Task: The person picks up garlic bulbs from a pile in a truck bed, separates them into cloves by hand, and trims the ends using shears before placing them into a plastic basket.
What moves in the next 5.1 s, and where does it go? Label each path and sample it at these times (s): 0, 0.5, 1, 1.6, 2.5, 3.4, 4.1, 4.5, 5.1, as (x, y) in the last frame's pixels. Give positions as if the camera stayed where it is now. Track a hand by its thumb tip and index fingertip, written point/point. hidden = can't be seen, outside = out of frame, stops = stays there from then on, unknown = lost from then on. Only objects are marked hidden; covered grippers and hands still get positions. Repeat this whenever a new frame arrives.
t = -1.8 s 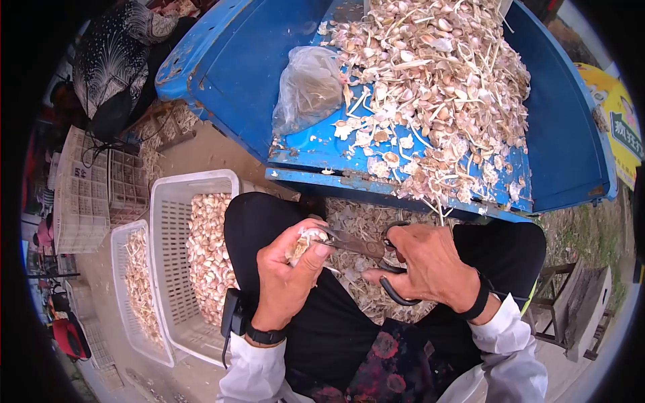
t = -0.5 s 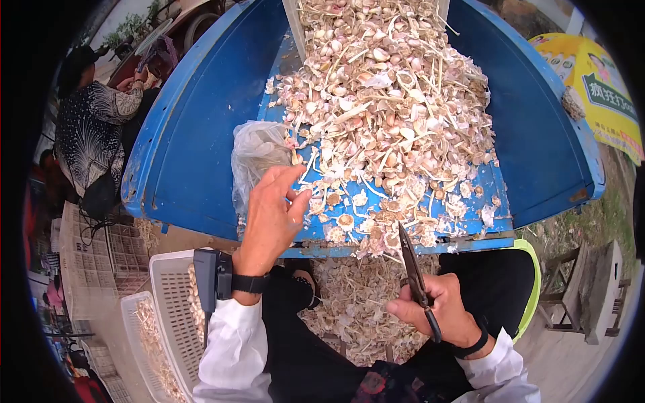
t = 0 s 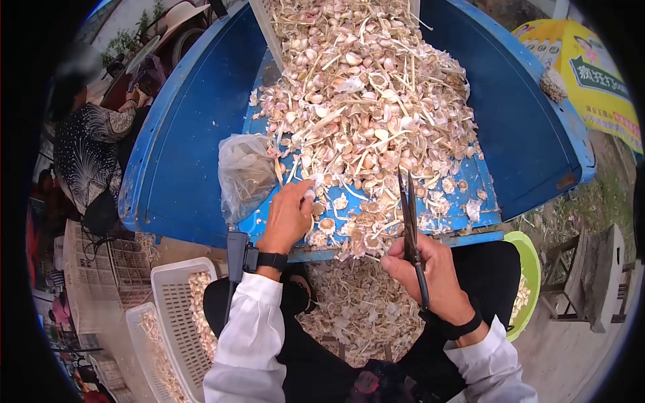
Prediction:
black-handled metal shears: (411, 240) (381, 232) (386, 240) (341, 211) (376, 215) (369, 216) (329, 218) (315, 216) (323, 183)
handful of garlic cloves: (309, 194) (340, 259) (303, 248) (304, 244) (307, 238) (310, 235) hidden hidden hidden
left hand: (309, 197)/(306, 191) (334, 256)/(337, 250) (288, 231)/(301, 234) (329, 215)/(341, 217) (308, 222)/(317, 211) (316, 222)/(324, 219) (329, 214)/(341, 221) (286, 209)/(299, 208) (319, 212)/(328, 212)
right hand: (386, 262)/(397, 258) (352, 260)/(359, 251) (380, 271)/(382, 261) (341, 225)/(349, 210) (364, 234)/(379, 228) (362, 231)/(379, 225) (338, 231)/(344, 220) (327, 226)/(331, 219) (325, 201)/(337, 199)

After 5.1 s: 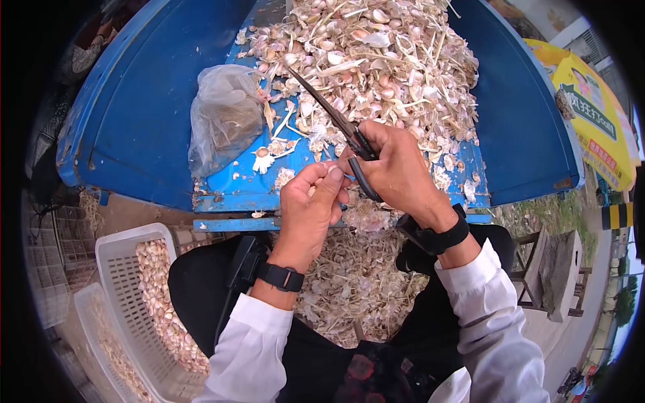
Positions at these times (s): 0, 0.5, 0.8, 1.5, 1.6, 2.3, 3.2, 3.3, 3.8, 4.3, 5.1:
black-handled metal shears: (348, 133) (400, 200) (547, 267) (409, 123) (422, 121) (445, 140) (407, 130) (376, 123) (414, 142) (392, 180) (426, 135)
handful of garlic cloves: hidden (364, 242) hidden hidden hidden (392, 187) (358, 193) (354, 188) (372, 196) (358, 177) (391, 205)
left hand: (339, 167)/(344, 170) (383, 203)/(389, 233) (453, 199)/(445, 211) (397, 168)/(397, 178) (392, 165)/(392, 171) (407, 186)/(404, 179) (353, 167)/(364, 160) (352, 161)/(357, 154) (378, 164)/(388, 165) (351, 147)/(349, 137) (397, 171)/(395, 161)
right hand: (348, 156)/(362, 156) (393, 225)/(412, 212) (523, 263)/(530, 265) (414, 141)/(424, 138) (419, 140)/(427, 140) (415, 166)/(424, 165) (387, 161)/(396, 151) (387, 142)/(391, 130) (402, 175)/(399, 159) (383, 204)/(414, 192) (400, 162)/(405, 164)

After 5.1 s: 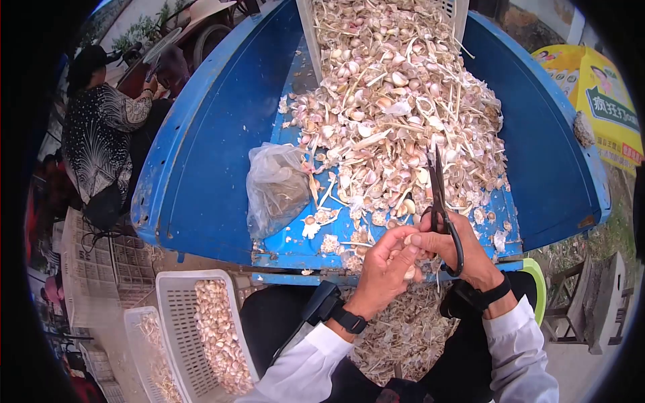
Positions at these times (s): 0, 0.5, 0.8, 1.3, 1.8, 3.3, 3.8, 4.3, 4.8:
black-handled metal shears: (439, 207) (456, 212) (446, 191) (423, 186) (576, 247) (463, 200) (475, 197) (461, 183) (453, 187)
peeled garlic clove: hidden hidden hidden (411, 211) (550, 253) hidden hidden hidden hidden
handful of garlic cloves: hidden hidden hidden hidden hidden (430, 234) (413, 246) stops
left hand: (413, 242)/(415, 230) (196, 332)/(195, 325) (204, 324)/(200, 314) (399, 229)/(391, 226) (407, 215)/(405, 220) (449, 227)/(445, 220) (406, 226)/(422, 231) (420, 227)/(423, 225) (430, 241)/(430, 240)
right hand: (415, 234)/(423, 234) (428, 236)/(439, 236) (428, 209)/(437, 208) (418, 207)/(428, 204) (545, 262)/(553, 250) (452, 215)/(470, 214) (470, 212)/(477, 211) (447, 208)/(454, 204) (445, 213)/(450, 217)

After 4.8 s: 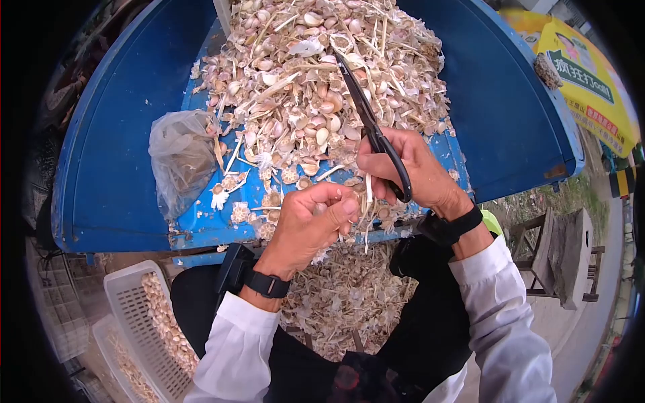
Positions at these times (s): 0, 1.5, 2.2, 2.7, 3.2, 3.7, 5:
black-handled metal shears: (370, 126) (334, 117) (393, 161) (326, 123) (358, 130) (296, 152) (324, 143)
handful of garlic cloves: (322, 209) (308, 222) (299, 204) (305, 216) (321, 218) hidden hidden
left hand: (347, 197)/(350, 196) (302, 186)/(311, 191) (294, 163)/(306, 171) (303, 173)/(315, 180) (343, 195)/(350, 188) (157, 337)/(140, 327) (260, 167)/(286, 169)
right hand: (361, 159)/(371, 165) (351, 128)/(360, 117) (387, 195)/(388, 181) (333, 147)/(344, 140) (337, 161)/(362, 163) (309, 166)/(320, 159) (308, 198)/(321, 186)

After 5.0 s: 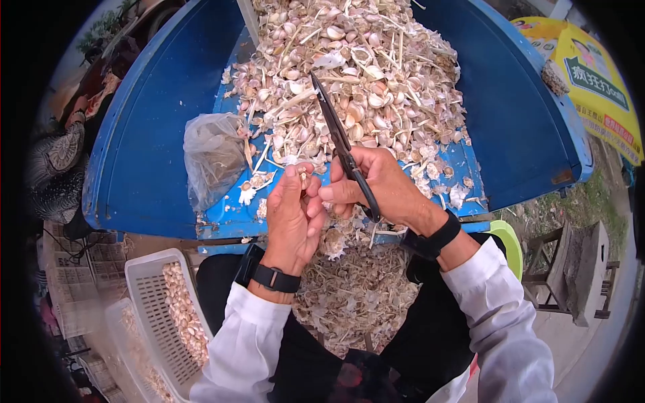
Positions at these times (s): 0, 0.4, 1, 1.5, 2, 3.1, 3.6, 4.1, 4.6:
black-handled metal shears: (342, 147) (384, 117) (344, 162) (356, 137) (348, 177) (492, 142) (478, 182) (349, 134) (311, 165)
handful of garlic cloves: (304, 179) (311, 190) hidden hidden hidden (335, 198) (309, 204) hidden hidden
white garlic clove: hidden hidden hidden (334, 161) (294, 155) hidden hidden hidden hidden
left hand: (286, 166)/(309, 170) (292, 165)/(309, 172) (332, 163)/(342, 169) (340, 167)/(338, 161) (292, 155)/(304, 157) (331, 181)/(339, 171) (302, 170)/(317, 167) (306, 170)/(317, 173) (312, 178)/(326, 173)
right hand: (326, 194)/(339, 185) (385, 132)/(396, 131) (354, 170)/(357, 157) (347, 161)/(355, 151) (341, 204)/(373, 186) (445, 183)/(464, 175) (463, 206)/(477, 197) (356, 146)/(361, 142) (322, 192)/(344, 169)

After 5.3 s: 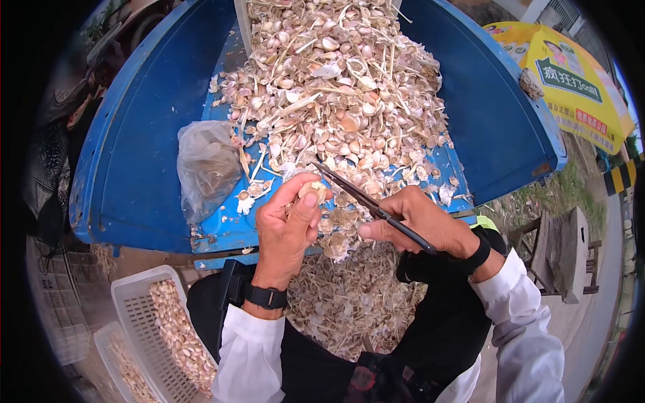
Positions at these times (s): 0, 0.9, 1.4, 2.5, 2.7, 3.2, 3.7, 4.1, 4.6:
black-handled metal shears: (376, 209) (297, 200) (331, 115) (362, 199) (358, 198) (374, 204) (437, 137) (346, 166) (382, 149)
handful of garlic cloves: (313, 193) (311, 201) (310, 205) (318, 215) (320, 215) (314, 211) (146, 300) hidden hidden
large tan garlic clove: hidden hidden hidden (306, 180) (306, 179) (311, 180) (134, 277) hidden hidden
left hand: (315, 192)/(317, 175) (287, 194)/(296, 193) (299, 182)/(309, 174) (304, 182)/(304, 171) (308, 181)/(306, 168) (312, 178)/(312, 167) (124, 280)/(132, 263) (164, 339)/(155, 333) (346, 186)/(334, 167)
right hand: (363, 238)/(396, 233) (301, 208)/(321, 199) (343, 125)/(352, 114) (353, 228)/(383, 208) (352, 226)/(384, 207) (363, 230)/(392, 237) (410, 151)/(414, 166) (364, 177)/(370, 170) (355, 176)/(362, 173)

